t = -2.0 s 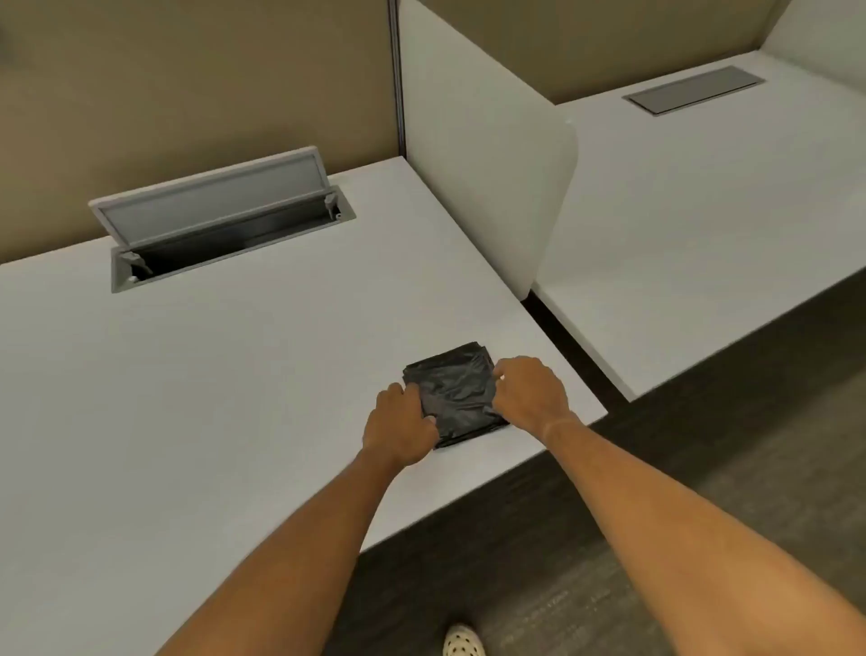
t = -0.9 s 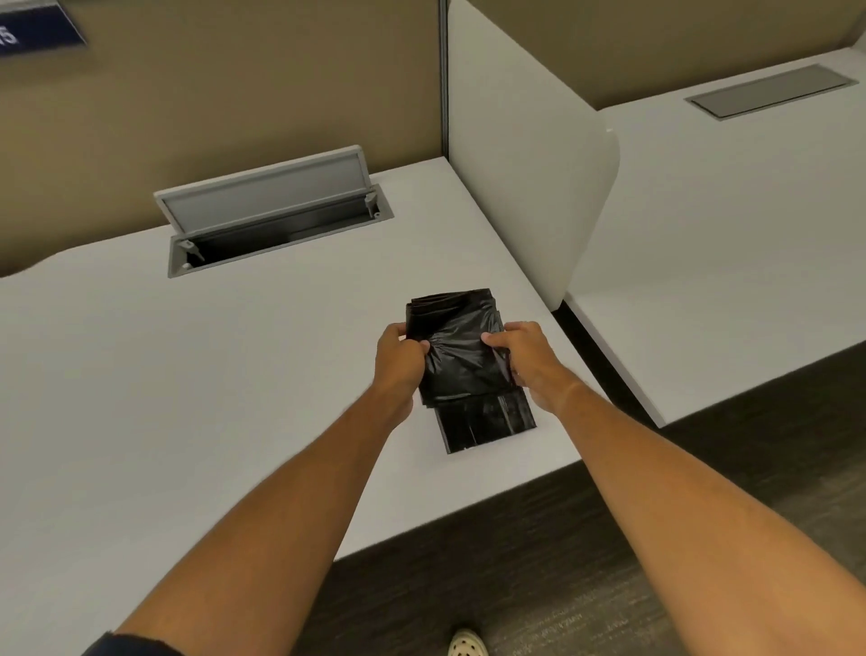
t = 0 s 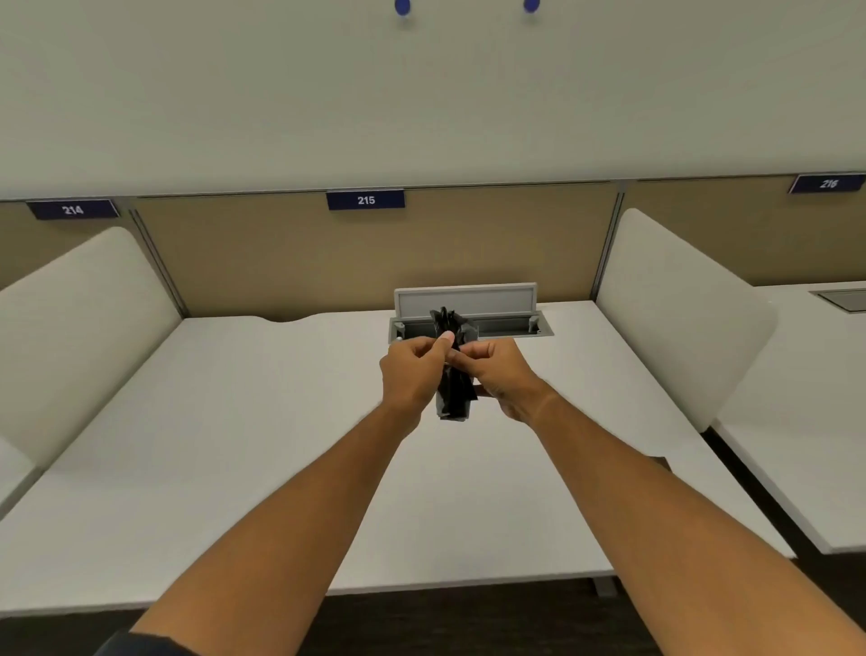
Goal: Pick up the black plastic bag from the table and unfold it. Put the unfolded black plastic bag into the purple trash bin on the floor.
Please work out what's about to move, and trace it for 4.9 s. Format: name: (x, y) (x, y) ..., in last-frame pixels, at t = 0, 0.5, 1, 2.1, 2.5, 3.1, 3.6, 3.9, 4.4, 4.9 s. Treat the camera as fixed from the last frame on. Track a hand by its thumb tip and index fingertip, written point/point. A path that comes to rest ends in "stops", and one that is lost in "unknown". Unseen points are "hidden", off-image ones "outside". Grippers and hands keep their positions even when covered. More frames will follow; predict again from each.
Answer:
black plastic bag: (453, 375) (422, 355) (422, 403) (390, 444) (318, 520) outside outside outside outside outside
left hand: (450, 332)/(457, 348) (326, 338)/(337, 359) (429, 327)/(439, 350) (305, 329)/(308, 340) (211, 382)/(202, 412) outside outside outside outside outside
right hand: (448, 350)/(441, 360) (507, 327)/(502, 340) (406, 348)/(419, 360) (411, 361)/(419, 351) (289, 384)/(287, 385) (93, 628)/(49, 655) outside outside outside outside

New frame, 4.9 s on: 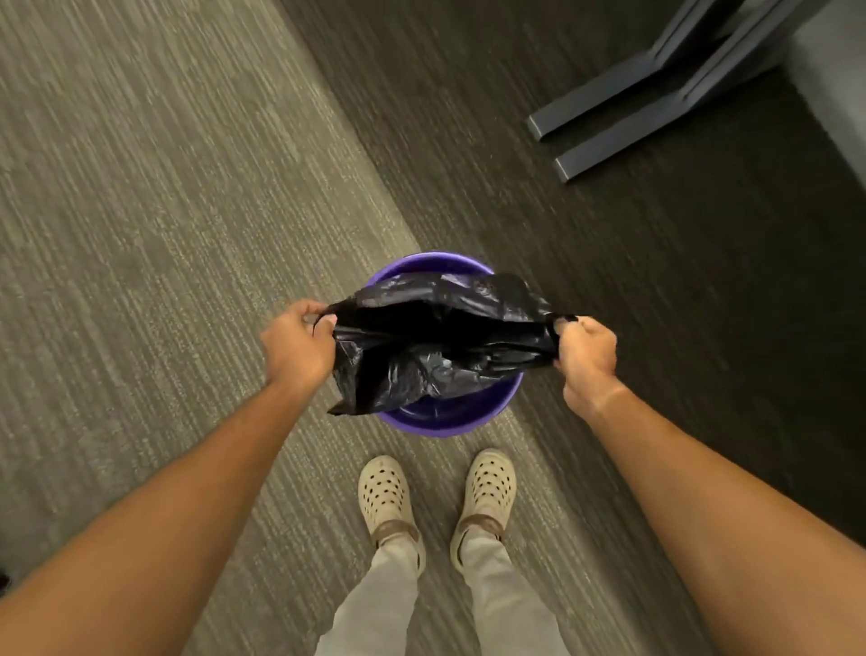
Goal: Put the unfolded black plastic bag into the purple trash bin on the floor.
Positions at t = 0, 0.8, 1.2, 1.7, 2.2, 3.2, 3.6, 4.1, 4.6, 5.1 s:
black plastic bag: (440, 341) (440, 305) (432, 296) (436, 312) (439, 318) (436, 340) stops
left hand: (325, 314)/(329, 314) (338, 272)/(338, 273) (346, 264)/(343, 268) (348, 296)/(348, 313) (350, 378)/(333, 359) (361, 423)/(351, 402) (373, 428)/(379, 417) (347, 416)/(334, 395) (342, 364)/(342, 363) (361, 344)/(338, 337)
right hand: (562, 329)/(552, 327) (532, 262)/(512, 267) (529, 232)/(519, 248) (518, 280)/(518, 296) (540, 343)/(548, 332) (509, 420)/(512, 416) (501, 432)/(495, 416) (517, 411)/(521, 390) (539, 355)/(528, 367) (460, 341)/(447, 324)

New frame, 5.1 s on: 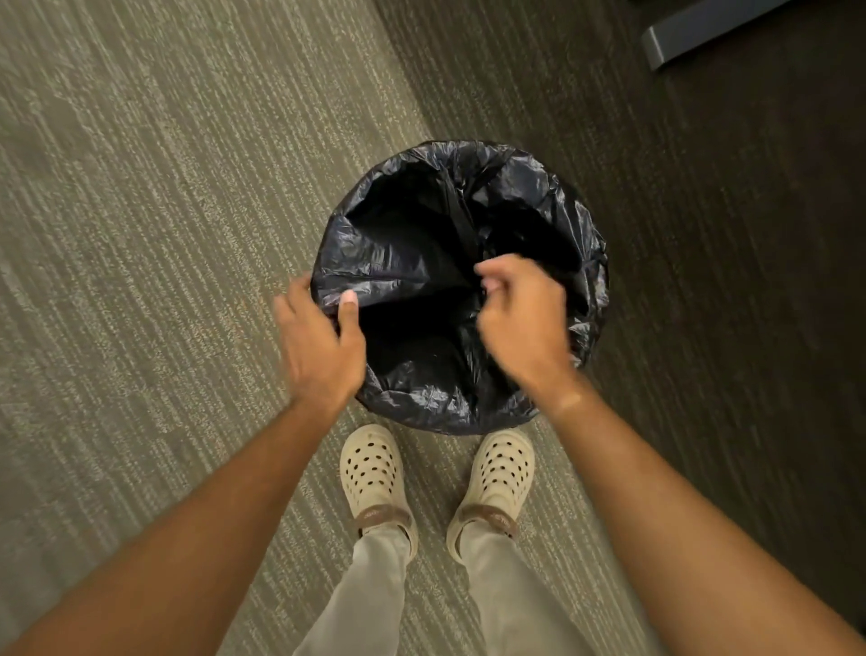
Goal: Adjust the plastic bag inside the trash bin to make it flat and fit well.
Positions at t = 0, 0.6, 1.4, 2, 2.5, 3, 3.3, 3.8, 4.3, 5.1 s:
left hand: (346, 285)/(310, 271) (332, 288)/(336, 302) (332, 291)/(337, 300) (336, 289)/(326, 287) (419, 351)/(414, 314) (442, 349)/(431, 321) (422, 316)/(409, 271) (438, 348)/(430, 318) (389, 443)/(367, 404) (395, 429)/(392, 413)
right hand: (504, 293)/(485, 264) (395, 318)/(429, 276) (400, 340)/(425, 304) (453, 271)/(454, 260) (485, 353)/(486, 304) (461, 260)/(455, 246) (480, 346)/(485, 300) (470, 350)/(476, 318) (532, 421)/(532, 399) (509, 415)/(505, 394)

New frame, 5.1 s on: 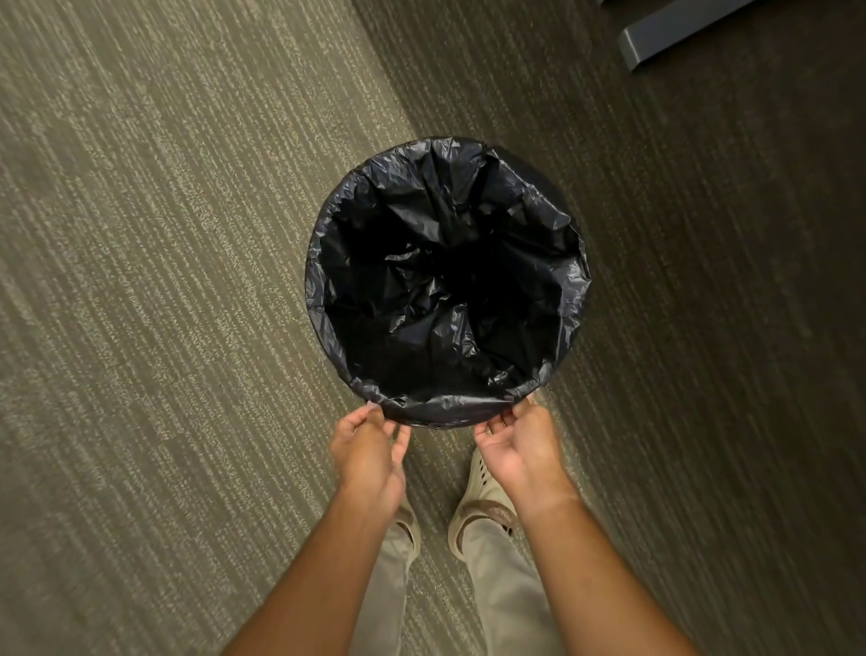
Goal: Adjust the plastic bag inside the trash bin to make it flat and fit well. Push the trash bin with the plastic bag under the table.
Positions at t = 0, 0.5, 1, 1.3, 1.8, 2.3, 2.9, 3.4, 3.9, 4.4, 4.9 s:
black plastic bag: (447, 281) (446, 277) (447, 280) (441, 279) (442, 283) (446, 285) (444, 284) (448, 282) (447, 288) (624, 148) (800, 37)
purple trash bin: (447, 284) (446, 280) (446, 283) (440, 283) (442, 285) (446, 288) (444, 286) (448, 285) (447, 292) (622, 152) (797, 42)
left hand: (388, 417)/(385, 402) (329, 361)/(337, 365) (302, 352)/(306, 344) (298, 277)/(310, 278) (280, 219)/(279, 217) (317, 193)/(335, 233) (363, 166)/(353, 189) (357, 194)/(329, 177) (321, 311)/(321, 277) (482, 143)/(479, 117) outside
right hand: (499, 401)/(495, 381) (579, 350)/(554, 355) (620, 324)/(598, 330) (585, 243)/(577, 256) (584, 164)/(584, 179) (533, 136)/(540, 178) (462, 127)/(487, 147) (505, 144)/(533, 139) (524, 370)/(549, 353) (705, 252)/(742, 236) (862, 144)/outside

